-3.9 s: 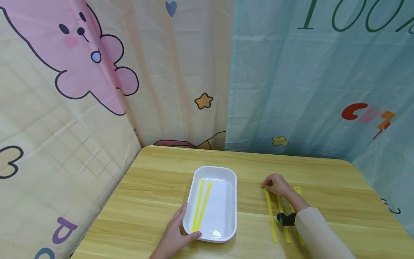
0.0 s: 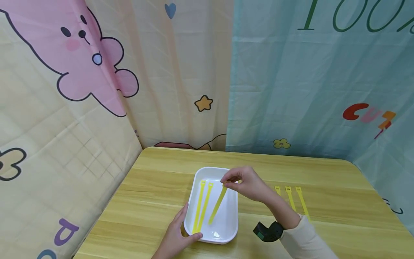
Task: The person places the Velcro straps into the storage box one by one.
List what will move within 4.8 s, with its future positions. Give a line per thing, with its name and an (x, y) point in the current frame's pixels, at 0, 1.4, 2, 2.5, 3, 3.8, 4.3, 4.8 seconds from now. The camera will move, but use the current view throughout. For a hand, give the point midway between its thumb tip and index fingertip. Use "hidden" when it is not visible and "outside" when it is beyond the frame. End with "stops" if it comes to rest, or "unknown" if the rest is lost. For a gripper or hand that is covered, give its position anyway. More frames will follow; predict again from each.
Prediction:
yellow Velcro strap: (218, 204) (213, 208) stops
right hand: (221, 186) (214, 186) (210, 184) (211, 184) (212, 185) (212, 185) (213, 184) (215, 182)

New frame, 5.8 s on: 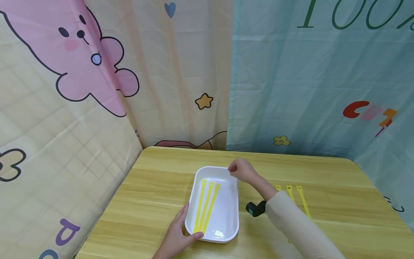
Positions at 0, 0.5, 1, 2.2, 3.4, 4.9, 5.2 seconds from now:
yellow Velcro strap: (278, 189) (278, 189) (278, 189) (278, 189) (287, 213) (280, 214) (280, 214)
right hand: (228, 174) (243, 175) (258, 183) (280, 188) (277, 187) stops

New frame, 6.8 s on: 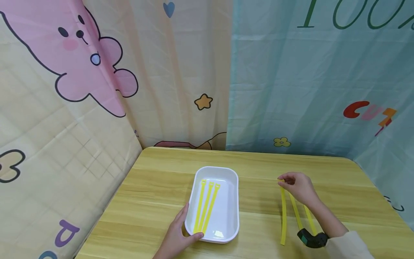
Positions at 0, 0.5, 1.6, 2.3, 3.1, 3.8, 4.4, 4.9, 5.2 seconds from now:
yellow Velcro strap: (284, 212) (286, 212) (280, 203) (253, 195) (225, 203) (215, 212) (217, 213) (216, 211) (215, 210)
right hand: (278, 183) (279, 183) (276, 181) (253, 175) (224, 185) (215, 193) (217, 190) (218, 185) (218, 183)

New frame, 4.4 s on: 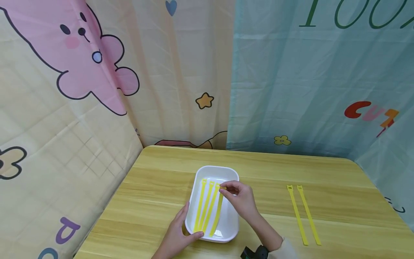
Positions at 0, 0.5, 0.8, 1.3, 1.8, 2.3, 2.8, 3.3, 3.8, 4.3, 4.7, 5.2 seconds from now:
right hand: (218, 190) (219, 185) (218, 183) (219, 184) (219, 184) (220, 183) (220, 183) (218, 182) (219, 180) (235, 176) (255, 180) (278, 182)

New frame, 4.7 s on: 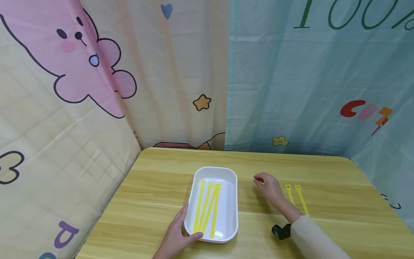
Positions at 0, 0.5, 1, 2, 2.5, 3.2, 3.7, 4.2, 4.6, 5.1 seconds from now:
yellow Velcro strap: (292, 199) (292, 199) (292, 199) (294, 211) (288, 211) (285, 209) stops
right hand: (253, 180) (276, 182) (286, 183) (286, 186) (286, 186) (285, 187) (286, 187) (285, 184) (285, 180) (284, 178)

